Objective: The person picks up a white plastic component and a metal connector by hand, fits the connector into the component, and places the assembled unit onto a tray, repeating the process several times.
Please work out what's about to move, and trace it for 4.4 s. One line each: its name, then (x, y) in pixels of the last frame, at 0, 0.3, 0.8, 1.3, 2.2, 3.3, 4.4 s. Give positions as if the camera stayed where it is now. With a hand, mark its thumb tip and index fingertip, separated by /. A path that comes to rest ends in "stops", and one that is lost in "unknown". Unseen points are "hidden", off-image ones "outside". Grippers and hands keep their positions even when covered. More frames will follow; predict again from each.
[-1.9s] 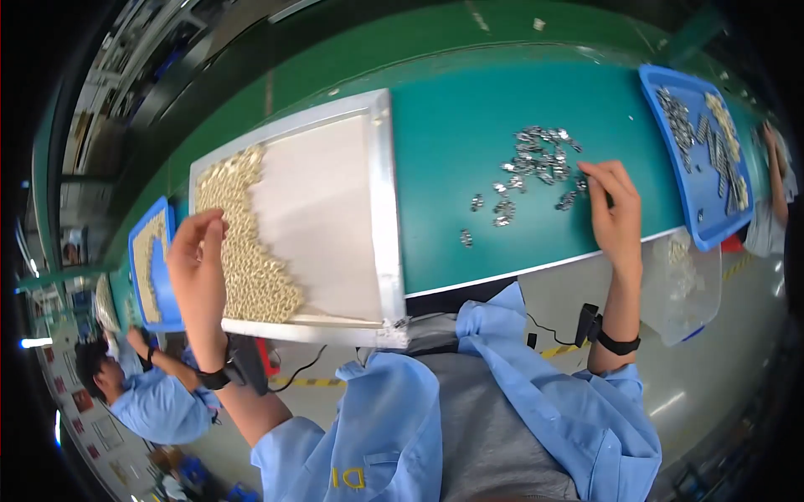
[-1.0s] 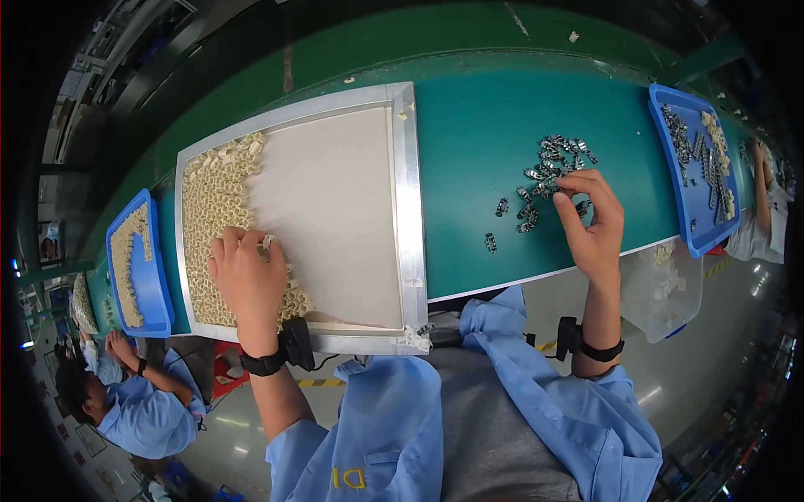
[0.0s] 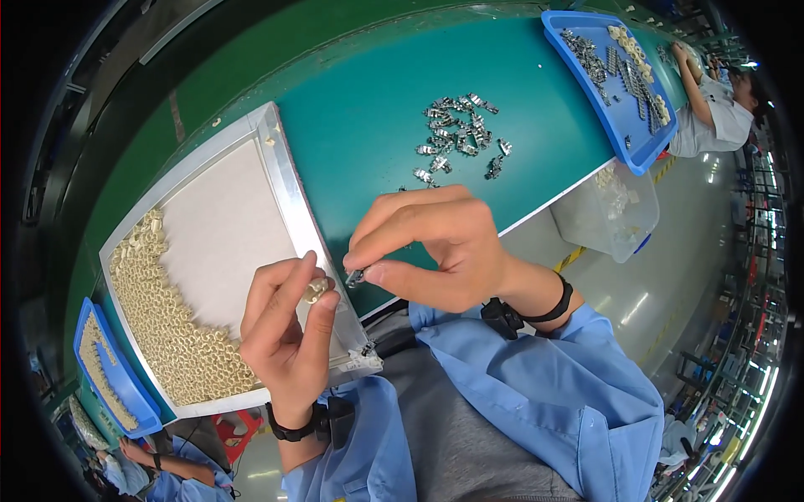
white plastic component: (315, 290) (309, 317) (312, 340) (321, 345) (358, 354) (378, 359) hidden
metal connector: (356, 277) (333, 302) hidden hidden hidden (349, 347) hidden
left hand: (330, 296)/(315, 262) (329, 316)/(304, 278) (324, 331)/(306, 291) (335, 334)/(312, 292) (358, 355)/(325, 310) (347, 355)/(314, 326) (373, 188)/(365, 170)
right hand: (371, 274)/(354, 261) (358, 291)/(345, 280) (377, 311)/(370, 305) (378, 306)/(384, 301) (370, 324)/(413, 304) (371, 350)/(347, 320) outside

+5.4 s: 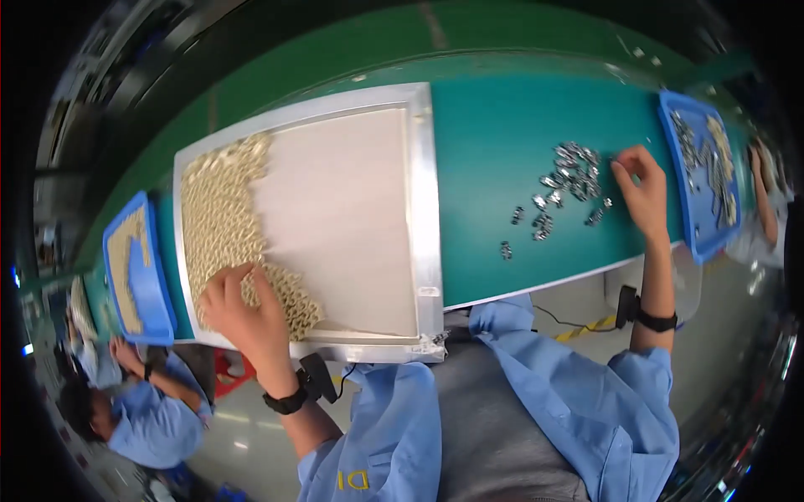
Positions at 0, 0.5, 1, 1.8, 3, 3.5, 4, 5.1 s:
white plastic component: hidden hidden (291, 219) (395, 293) (422, 298) (450, 154) (570, 32) (613, 39)
metal connector: hidden (602, 155) (564, 170) (464, 271) (475, 283) hidden hidden hidden
left hand: (254, 273)/(245, 268) (272, 235)/(259, 236) (290, 219)/(281, 214) (433, 297)/(413, 261) (476, 308)/(451, 275) (482, 211)/(463, 188) (460, 208)/(460, 207) (257, 233)/(241, 229)
right hand: (611, 170)/(613, 165) (610, 160)/(606, 148) (575, 180)/(569, 164) (475, 284)/(482, 268) (499, 286)/(514, 273) (522, 159)/(516, 142) (590, 35)/(591, 33) (602, 150)/(598, 140)

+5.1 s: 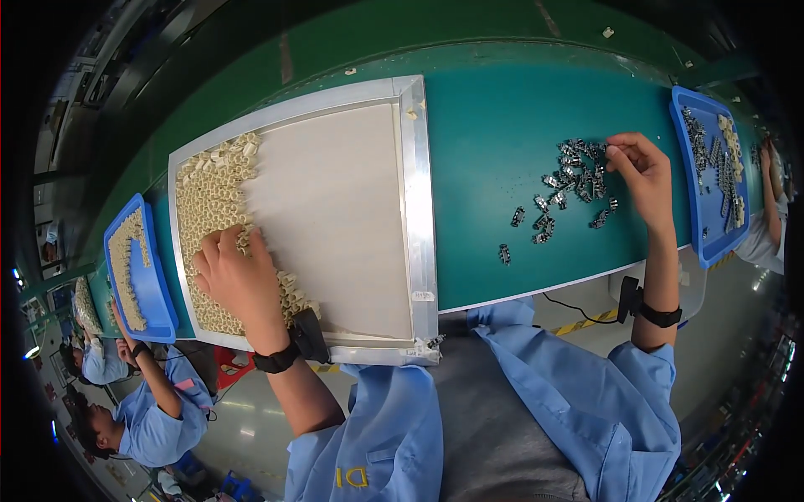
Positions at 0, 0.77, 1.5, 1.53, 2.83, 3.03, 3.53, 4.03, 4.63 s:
white plastic component: (245, 238) (433, 248) (431, 266) (432, 265) (479, 229) (543, 158) (615, 68) (639, 35) (639, 35)
metal connector: (602, 149) (468, 258) (444, 270) (445, 269) (447, 230) hidden hidden hidden hidden
left hand: (251, 235)/(236, 231) (417, 245)/(412, 223) (428, 265)/(416, 246) (429, 264)/(416, 245) (448, 238)/(432, 213) (466, 227)/(443, 188) (400, 215)/(386, 180) (285, 229)/(278, 218) (252, 250)/(238, 248)
right hand: (611, 151)/(608, 140) (492, 265)/(490, 250) (476, 279)/(489, 276) (477, 279)/(490, 275) (469, 251)/(472, 230) (498, 179)/(497, 165) (627, 28)/(626, 24) (599, 134)/(599, 121) (601, 146)/(600, 136)

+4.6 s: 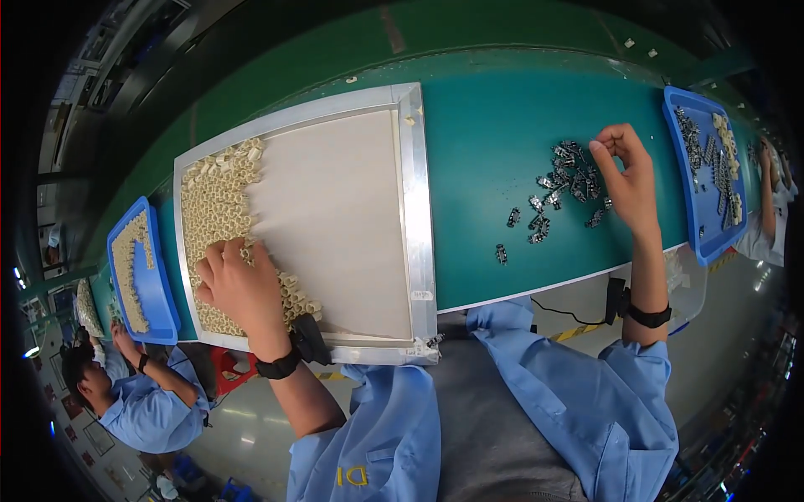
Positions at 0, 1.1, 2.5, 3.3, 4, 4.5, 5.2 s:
white plastic component: (247, 252) (447, 300) (470, 289) (475, 293) (481, 306) (489, 327) (486, 337)
metal connector: hidden (487, 299) (506, 288) (509, 295) (514, 306) (516, 330) (532, 338)
left hand: (255, 246)/(241, 244) (451, 312)/(447, 269) (460, 294)/(450, 271) (469, 302)/(453, 275) (478, 321)/(456, 292) (492, 350)/(473, 322) (480, 361)/(468, 325)
right hand: (594, 146)/(592, 136) (503, 307)/(508, 294) (520, 294)/(523, 287) (522, 297)/(524, 291) (521, 313)/(529, 306) (528, 339)/(527, 339) (553, 342)/(551, 341)

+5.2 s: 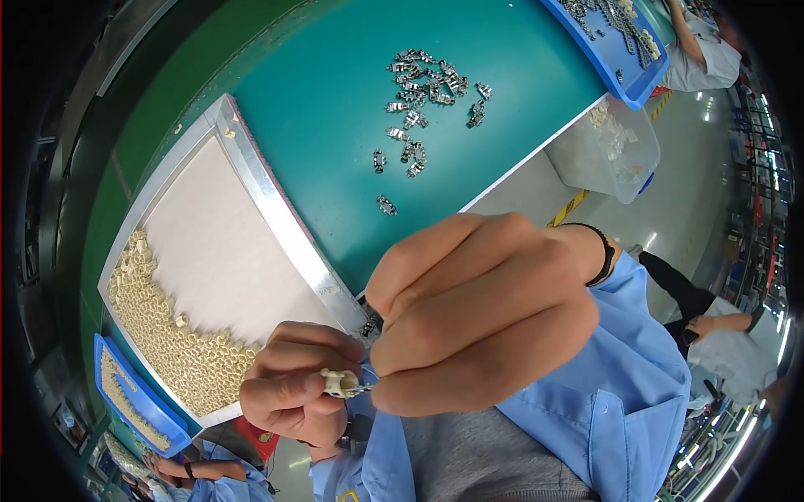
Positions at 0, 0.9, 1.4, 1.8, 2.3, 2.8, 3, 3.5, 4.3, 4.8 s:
white plastic component: (338, 383) (328, 372) (336, 373) (341, 351) (285, 181) outside outside outside outside outside
metal connector: (361, 389) (369, 369) (363, 375) (361, 360) hidden hidden hidden hidden hidden hidden
left hand: (340, 415)/(309, 378) (349, 404)/(313, 364) (357, 407)/(320, 369) (332, 390)/(317, 337) (280, 247)/(273, 173) (247, 379)/(256, 325) unknown
right hand: (403, 377)/(398, 377) (402, 357)/(396, 363) (396, 384)/(386, 375) (382, 366)/(356, 346) (356, 118)/(344, 95) outside outside (496, 239)/(488, 216) (406, 236)/(401, 228) (410, 229)/(406, 224)

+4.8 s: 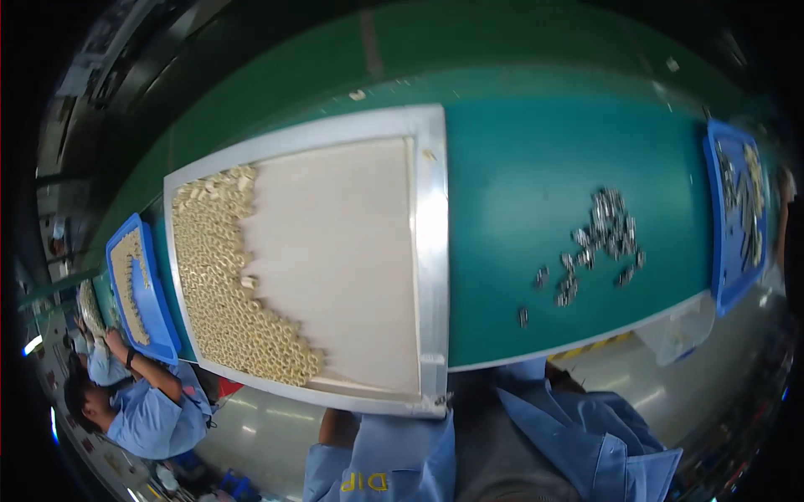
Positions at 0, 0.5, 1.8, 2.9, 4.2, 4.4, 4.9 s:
white plastic component: hidden hidden hidden (266, 158) (625, 370) (622, 387) (627, 389)
metal connector: hidden hidden (659, 255) (661, 231) (689, 391) (678, 401) (680, 399)
left hand: (328, 363)/(328, 354) (373, 378)/(378, 367) (247, 197)/(232, 198) (293, 147)/(282, 140) (614, 389)/(625, 357) (610, 402)/(624, 368) (617, 402)/(630, 370)
right hand: (494, 291)/(492, 283) (564, 310)/(562, 303) (664, 264)/(674, 259) (673, 241)/(675, 235) (692, 380)/(703, 379) (679, 394)/(689, 396) (681, 391)/(689, 396)

